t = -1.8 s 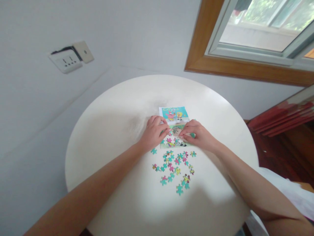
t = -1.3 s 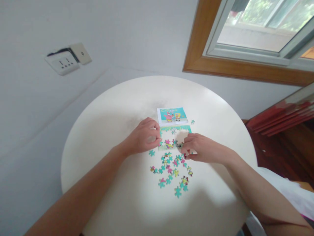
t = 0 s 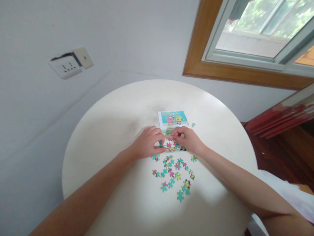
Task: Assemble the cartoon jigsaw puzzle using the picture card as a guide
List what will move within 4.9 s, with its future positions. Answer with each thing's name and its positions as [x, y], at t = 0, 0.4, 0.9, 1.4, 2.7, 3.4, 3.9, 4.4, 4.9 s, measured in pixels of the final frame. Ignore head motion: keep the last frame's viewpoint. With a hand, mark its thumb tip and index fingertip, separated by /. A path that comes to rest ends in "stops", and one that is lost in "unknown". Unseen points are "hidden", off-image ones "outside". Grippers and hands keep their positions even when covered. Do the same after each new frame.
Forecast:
left hand: [167, 149]/[162, 146] [167, 151]/[160, 147] [168, 152]/[160, 147] [168, 151]/[160, 147] [168, 151]/[160, 147] [168, 150]/[160, 146] [167, 149]/[161, 145] [161, 139]/[166, 138] [162, 141]/[169, 141]

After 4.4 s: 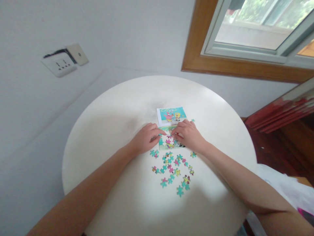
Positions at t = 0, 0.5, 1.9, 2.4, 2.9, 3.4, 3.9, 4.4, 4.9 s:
pink and teal jigsaw piece: [169, 134] [170, 136] [170, 136] [169, 135] [170, 134] [168, 133] [151, 139] stops
left hand: [160, 136]/[165, 135] [161, 138]/[168, 137] [161, 138]/[168, 137] [162, 137]/[167, 134] [163, 137]/[166, 134] [166, 135]/[166, 135] [150, 139]/[147, 140] [150, 132]/[149, 129] [161, 154]/[160, 157]
right hand: [174, 135]/[172, 136] [177, 132]/[173, 133] [173, 138]/[170, 135] [173, 137]/[170, 134] [173, 136]/[171, 134] [172, 135]/[170, 133] [173, 173]/[171, 171] [172, 171]/[172, 168] [171, 170]/[170, 167]

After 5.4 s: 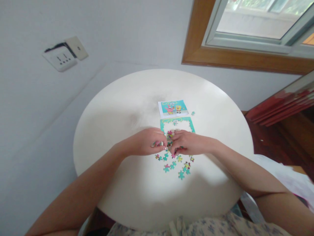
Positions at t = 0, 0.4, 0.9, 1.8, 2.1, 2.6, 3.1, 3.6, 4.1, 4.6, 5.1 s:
bright pink jigsaw piece: [174, 155] [174, 155] [172, 135] [175, 125] [173, 129] [173, 131] stops
left hand: [165, 147]/[164, 149] [167, 155]/[170, 154] [169, 139]/[171, 138] [165, 138]/[172, 138] [165, 137]/[172, 138] [165, 138]/[173, 138] [166, 139]/[173, 138] [166, 138]/[174, 139] [165, 139]/[173, 139] [156, 127]/[161, 128] [154, 126]/[160, 128]
right hand: [174, 155]/[174, 158] [175, 156]/[176, 158] [174, 135]/[174, 136] [176, 125]/[176, 124] [176, 127]/[176, 129] [177, 130]/[175, 133] [175, 129]/[175, 130] [177, 129]/[175, 129] [176, 132]/[175, 132] [176, 133]/[173, 132] [175, 132]/[173, 133]

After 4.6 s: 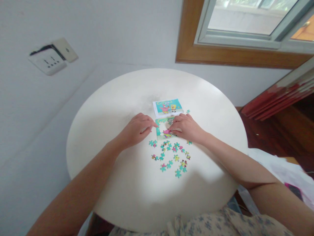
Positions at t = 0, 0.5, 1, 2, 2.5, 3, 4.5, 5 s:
left hand: [151, 127]/[157, 128] [149, 127]/[155, 128] [149, 127]/[155, 129] [156, 147]/[154, 142] [160, 138]/[159, 139] [162, 128]/[162, 129] [162, 127]/[162, 127] [156, 141]/[154, 144]
right hand: [172, 132]/[168, 131] [170, 132]/[168, 132] [179, 144]/[175, 148] [175, 138]/[172, 142] [174, 130]/[170, 133] [175, 127]/[170, 129] [178, 130]/[173, 130] [187, 148]/[181, 151]

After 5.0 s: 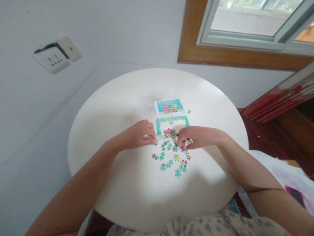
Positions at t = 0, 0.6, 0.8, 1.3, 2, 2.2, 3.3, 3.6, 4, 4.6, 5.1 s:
small pink patterned jigsaw piece: [182, 147] [181, 148] [182, 147] [187, 145] [172, 127] [165, 124] stops
left hand: [156, 140]/[154, 143] [156, 137]/[154, 140] [156, 137]/[154, 140] [156, 138]/[155, 141] [163, 124]/[162, 127] [163, 123]/[162, 124] [164, 124]/[163, 124] [164, 125]/[163, 125] [164, 125]/[163, 125] [160, 122]/[159, 121] [163, 127]/[165, 124]
right hand: [188, 148]/[181, 151] [188, 149]/[181, 152] [190, 147]/[182, 152] [187, 149]/[187, 151] [176, 128]/[172, 130] [179, 127]/[174, 128] [176, 134]/[170, 135] stops

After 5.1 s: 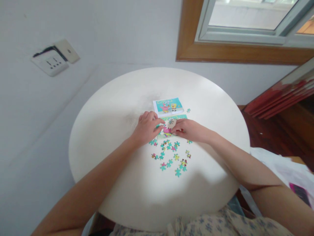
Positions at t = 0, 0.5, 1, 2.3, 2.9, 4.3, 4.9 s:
left hand: [162, 127]/[164, 123] [161, 126]/[163, 122] [157, 125]/[161, 122] [155, 130]/[164, 129] [149, 122]/[158, 118] [142, 117]/[151, 116] [143, 118]/[150, 117]
right hand: [175, 133]/[170, 135] [176, 133]/[171, 136] [176, 133]/[170, 136] [178, 124]/[171, 125] [175, 134]/[170, 137] [177, 151]/[174, 151] [176, 150]/[174, 152]

